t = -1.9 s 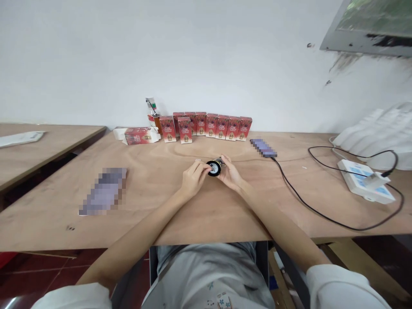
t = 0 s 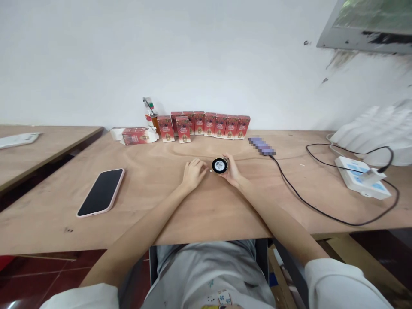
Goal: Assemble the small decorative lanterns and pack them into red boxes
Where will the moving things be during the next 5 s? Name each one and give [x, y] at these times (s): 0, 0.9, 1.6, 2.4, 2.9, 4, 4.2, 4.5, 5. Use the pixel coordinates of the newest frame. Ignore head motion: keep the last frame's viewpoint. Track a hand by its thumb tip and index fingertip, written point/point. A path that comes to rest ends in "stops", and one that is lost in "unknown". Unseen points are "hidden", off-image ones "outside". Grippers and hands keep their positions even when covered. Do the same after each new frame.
small black and gold lantern: [220, 166] [217, 168] [228, 160] [222, 164] [219, 167] [222, 162] stops
small white battery cover: hidden hidden hidden hidden hidden [220, 163] [218, 164] [198, 160] [198, 159]
left hand: [207, 168]/[206, 168] [214, 169]/[214, 166] [210, 169]/[210, 170] [217, 169]/[218, 168] [216, 169]/[216, 168] [211, 171]/[222, 162] [211, 171]/[220, 162] [197, 165]/[200, 155] [197, 155]/[197, 162]
right hand: [224, 152]/[220, 159] [220, 155]/[217, 161] [237, 149]/[230, 156] unknown

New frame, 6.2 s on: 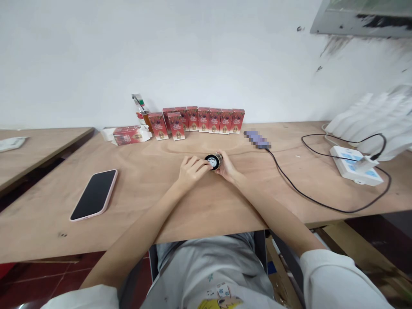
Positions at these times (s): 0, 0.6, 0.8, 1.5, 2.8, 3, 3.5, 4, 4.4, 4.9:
small black and gold lantern: [214, 161] [213, 162] [213, 162] [213, 162] [211, 153] [204, 154] [196, 150] stops
left hand: [209, 167]/[209, 168] [209, 166]/[210, 167] [209, 165]/[211, 167] [210, 165]/[207, 164] [203, 157]/[203, 157] [194, 153]/[197, 156] [191, 155]/[189, 152] [193, 157]/[188, 154] stops

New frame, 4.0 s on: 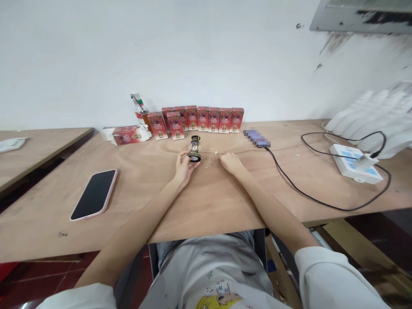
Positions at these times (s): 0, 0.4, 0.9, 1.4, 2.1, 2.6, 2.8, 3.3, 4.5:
small black and gold lantern: [194, 149] [195, 149] [196, 149] [197, 152] [201, 152] [201, 151] [201, 153] [202, 153] [202, 150]
left hand: [192, 156]/[188, 153] [193, 157]/[188, 154] [194, 157]/[189, 154] [197, 155]/[191, 151] [205, 161]/[198, 153] [205, 160]/[199, 153] stops
right hand: [222, 159]/[219, 159] [223, 159]/[217, 155] [224, 158]/[218, 153] [217, 153]/[213, 153] [208, 159]/[208, 161] [209, 158]/[208, 160] [210, 158]/[208, 160] [210, 159]/[208, 161] [209, 159]/[207, 155]

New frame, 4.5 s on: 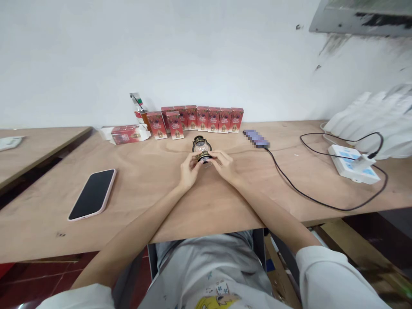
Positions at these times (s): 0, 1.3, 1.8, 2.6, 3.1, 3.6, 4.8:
small black and gold lantern: [202, 149] [189, 150] [201, 155] stops
thin wire lantern handle: hidden [207, 158] [219, 153] [220, 151] [219, 151] stops
left hand: [204, 161]/[201, 153] [188, 152]/[179, 148] [197, 154]/[193, 154] [200, 155]/[197, 156] [198, 154]/[195, 155] [193, 152]/[195, 154] [193, 151]/[195, 155]
right hand: [209, 159]/[207, 155] [211, 159]/[208, 162] [225, 147]/[222, 149] [225, 147]/[222, 149] [224, 147]/[222, 149] [216, 151]/[213, 154] [215, 154]/[214, 155]

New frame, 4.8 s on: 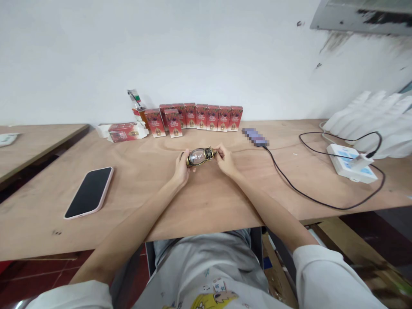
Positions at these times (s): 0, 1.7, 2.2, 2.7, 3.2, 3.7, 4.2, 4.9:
red cardboard lantern box: [123, 131] [123, 131] [123, 131] [123, 131] [121, 133] [132, 150] [174, 159] [169, 168]
left hand: [191, 149]/[193, 154] [204, 165]/[198, 156] [198, 164]/[193, 158] [149, 145]/[143, 141] [145, 136]/[147, 131] [156, 160]/[156, 161] [191, 185]/[190, 180] [184, 182]/[191, 174]
right hand: [213, 152]/[213, 153] [222, 145]/[225, 151] [200, 169]/[191, 161] [196, 175]/[190, 174] [195, 177]/[190, 178] [193, 178]/[183, 174] [191, 181]/[187, 175] [190, 178]/[185, 169]

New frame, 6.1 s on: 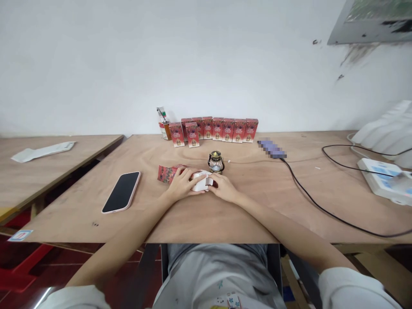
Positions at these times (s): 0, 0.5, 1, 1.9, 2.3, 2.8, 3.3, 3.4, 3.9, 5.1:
red cardboard lantern box: [185, 177] [191, 174] [197, 173] [189, 176] [188, 177] [189, 177] [194, 176] [194, 177] [196, 168] [200, 174]
left hand: [204, 191]/[206, 175] [203, 186]/[202, 172] [210, 178]/[210, 167] [207, 179]/[208, 173] [206, 181]/[210, 175] [207, 182]/[210, 176] [210, 189]/[213, 188] [210, 192]/[214, 190] [208, 194]/[212, 181] [201, 172]/[194, 159]
right hand: [208, 186]/[205, 180] [213, 177]/[210, 170] [220, 170]/[218, 163] [214, 176]/[210, 171] [208, 180]/[209, 171] [207, 180]/[210, 171] [209, 189]/[204, 168] [210, 190]/[203, 168] [209, 183]/[208, 176] [214, 176]/[213, 165]

